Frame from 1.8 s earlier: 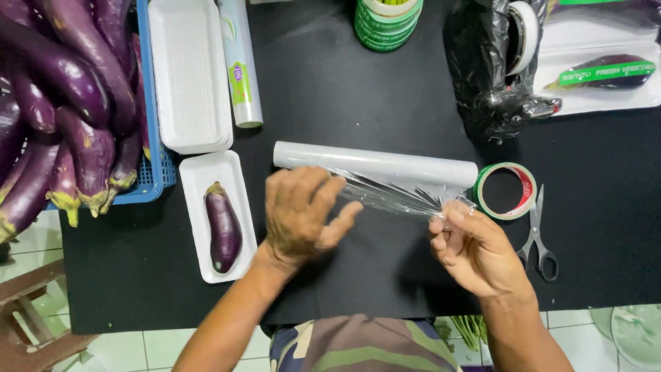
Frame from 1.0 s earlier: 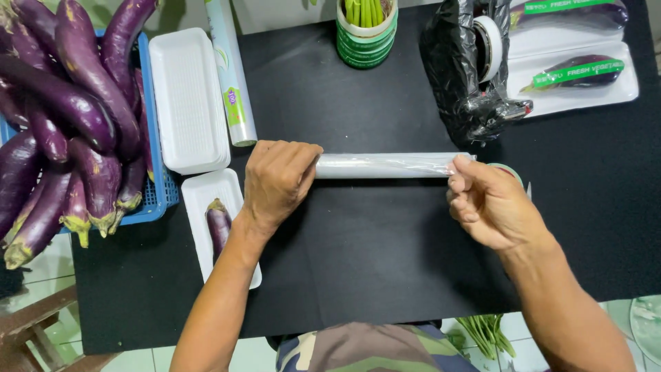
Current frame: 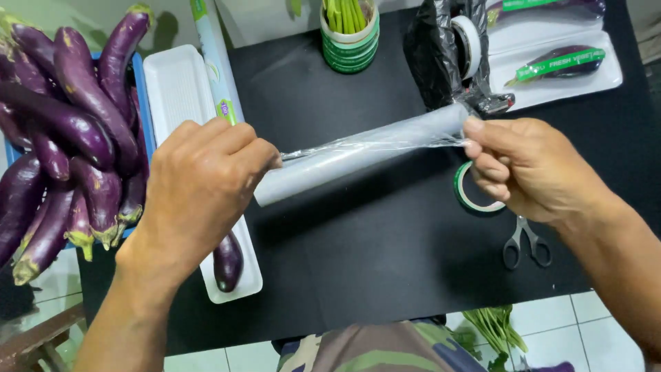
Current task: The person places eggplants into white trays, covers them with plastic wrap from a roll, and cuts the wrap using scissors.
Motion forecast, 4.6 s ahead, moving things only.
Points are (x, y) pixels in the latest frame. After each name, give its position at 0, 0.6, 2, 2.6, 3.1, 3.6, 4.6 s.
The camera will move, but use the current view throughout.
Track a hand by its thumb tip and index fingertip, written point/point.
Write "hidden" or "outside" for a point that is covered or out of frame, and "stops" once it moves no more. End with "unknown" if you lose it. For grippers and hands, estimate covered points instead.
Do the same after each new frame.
roll of clear plastic wrap: (362, 154) (350, 139) (364, 244) (367, 268) (351, 217) (346, 179) (342, 138)
left hand: (256, 141)/(259, 168) (256, 119)/(252, 133) (311, 316)/(310, 334) (392, 310)/(407, 302) (385, 314)/(411, 301) (381, 316)/(398, 280) (380, 313)/(391, 264)
right hand: (467, 122)/(469, 155) (449, 110)/(451, 144) (434, 308)/(467, 333) (437, 312)/(431, 303) (358, 175)/(365, 141) (314, 148)/(338, 104) (306, 133)/(352, 80)

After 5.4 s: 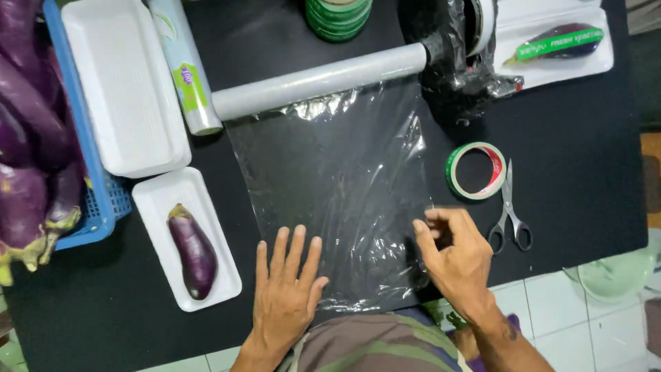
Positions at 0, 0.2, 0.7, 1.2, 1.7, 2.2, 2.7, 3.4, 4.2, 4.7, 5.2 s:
roll of clear plastic wrap: (319, 82) (319, 82) (320, 86) (324, 108) (325, 114) (331, 141) (327, 104) (311, 65) (308, 50) stops
left hand: (326, 275)/(318, 241) (302, 304)/(276, 284) (281, 309)/(287, 304) (281, 318)/(286, 313) (289, 326)/(297, 324) (331, 299)/(334, 279) (371, 302)/(375, 254) stops
right hand: (420, 223)/(428, 217) (425, 277)/(437, 276) (421, 286)/(433, 300) (425, 295)/(444, 315) (429, 300)/(449, 317) (419, 273)/(415, 271) (289, 77)/(326, 21) (275, 13)/outside (289, 101)/(302, 72) (331, 90)/(356, 63) (247, 139)/(247, 108)

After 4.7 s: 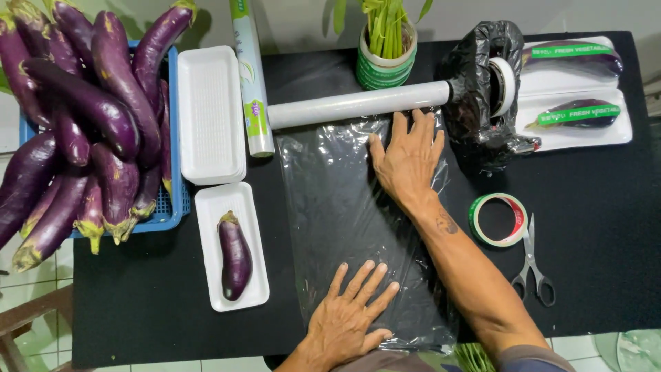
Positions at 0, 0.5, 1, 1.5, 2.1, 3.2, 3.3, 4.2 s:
left hand: (391, 334)/(398, 286) (391, 335)/(397, 286) (390, 334)/(397, 286) (347, 216)/(357, 185) (329, 110)/(344, 89) (304, 324)/(291, 295) (304, 326)/(292, 297) (314, 328)/(283, 296)
right hand: (374, 138)/(398, 119) (299, 170)/(304, 145) (322, 154)/(331, 124) (471, 307)/(470, 319) (450, 340)/(471, 364) (467, 259)/(465, 267) (463, 266)/(468, 267) (456, 325)/(459, 314)

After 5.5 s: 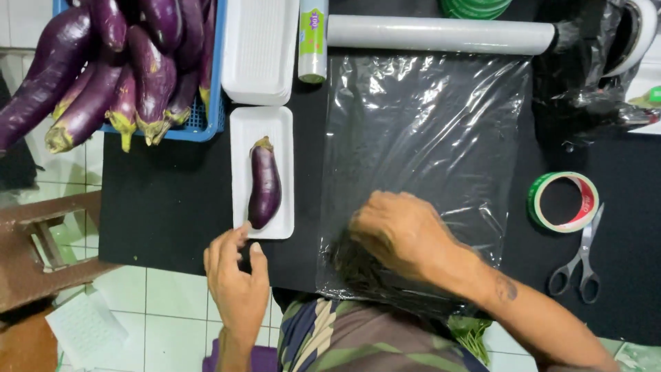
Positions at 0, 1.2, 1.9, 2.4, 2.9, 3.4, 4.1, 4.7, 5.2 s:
white foam tray: (262, 173) (414, 187) (428, 185) stops
small purple eggplant: (264, 184) (403, 194) (418, 190) stops
left hand: (252, 248)/(249, 227) (361, 214)/(396, 158) (331, 191)/(332, 197) (336, 188)/(335, 193) (339, 185)/(340, 189) (340, 263)/(340, 252) (331, 261)/(331, 258) (349, 229)/(340, 210) (348, 225)/(348, 228)
right hand: (360, 226)/(362, 236) (386, 369)/(366, 353) (342, 321)/(342, 294) (493, 205)/(494, 202) (497, 199)/(491, 204) (501, 268)/(493, 269) (481, 307)/(483, 284) (485, 242)/(481, 240) (492, 250)/(496, 252)

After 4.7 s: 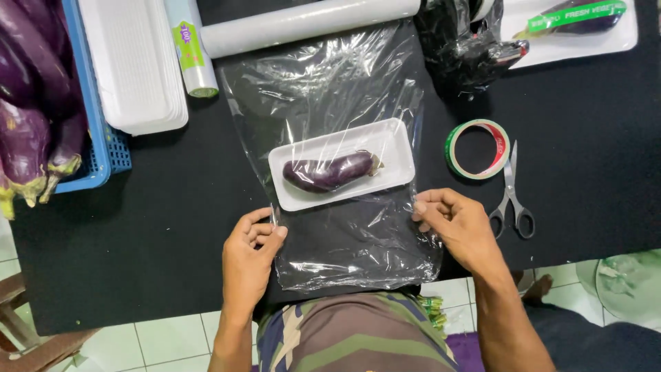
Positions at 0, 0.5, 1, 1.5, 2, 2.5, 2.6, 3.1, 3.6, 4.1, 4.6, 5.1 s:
white foam tray: (342, 164) (342, 164) (342, 164) (342, 164) (342, 164) (342, 164) (342, 164) (342, 164) (342, 164) (341, 165) (343, 139) (335, 111)
small purple eggplant: (330, 173) (330, 173) (330, 173) (330, 173) (330, 173) (330, 173) (330, 173) (330, 173) (330, 173) (333, 174) (331, 130) (328, 141)
left hand: (283, 229)/(273, 211) (279, 224)/(281, 228) (285, 225)/(286, 226) (281, 224)/(284, 227) (272, 229)/(276, 232) (270, 267)/(275, 267) (267, 267)/(273, 266) (270, 263)/(275, 267) (280, 247)/(269, 228) (322, 216)/(320, 165) (288, 166)/(291, 116) (287, 150)/(274, 87)
right hand: (416, 205)/(415, 203) (422, 211)/(428, 212) (419, 182)/(414, 177) (417, 187)/(413, 185) (432, 188)/(424, 188) (436, 259)/(432, 260) (436, 257)/(431, 262) (441, 248)/(441, 248) (413, 190)/(418, 169) (408, 197)/(405, 165) (410, 133)/(400, 105) (392, 130)/(388, 46)

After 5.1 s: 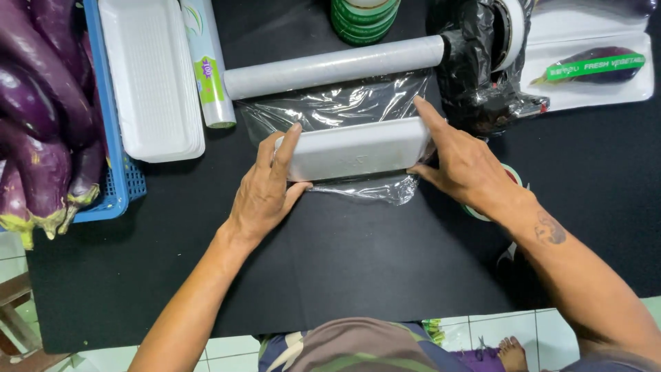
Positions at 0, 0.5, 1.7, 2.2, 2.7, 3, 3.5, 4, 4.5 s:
roll of clear plastic wrap: (334, 67) (334, 67) (334, 67) (332, 69) (346, 70) (346, 70) (346, 70) (340, 82) (340, 81)
white foam tray: (354, 150) (357, 210) (357, 217) (357, 217) (357, 217) (367, 212) (358, 217) stops
small purple eggplant: (347, 181) (343, 190) (345, 197) (345, 197) (345, 197) (355, 185) (353, 199) (361, 190) (361, 190)
black-handled scissors: (511, 251) (511, 251) hidden (530, 236) (537, 240) (545, 242) (533, 215) (514, 165) (502, 154)
left hand: (304, 183)/(297, 128) (300, 232)/(314, 225) (277, 176)/(273, 154) (350, 83)/(351, 57) (372, 110)/(376, 80) (383, 230)/(364, 167) (390, 258)/(373, 192) (388, 83)/(403, 36) (397, 85)/(398, 50)
right hand: (409, 169)/(412, 93) (426, 216)/(418, 204) (495, 180)/(492, 177) (510, 263)/(534, 246) (531, 273)/(545, 248) (539, 273)/(548, 252) (550, 240)/(520, 214) (526, 189)/(501, 180) (511, 173)/(481, 158)

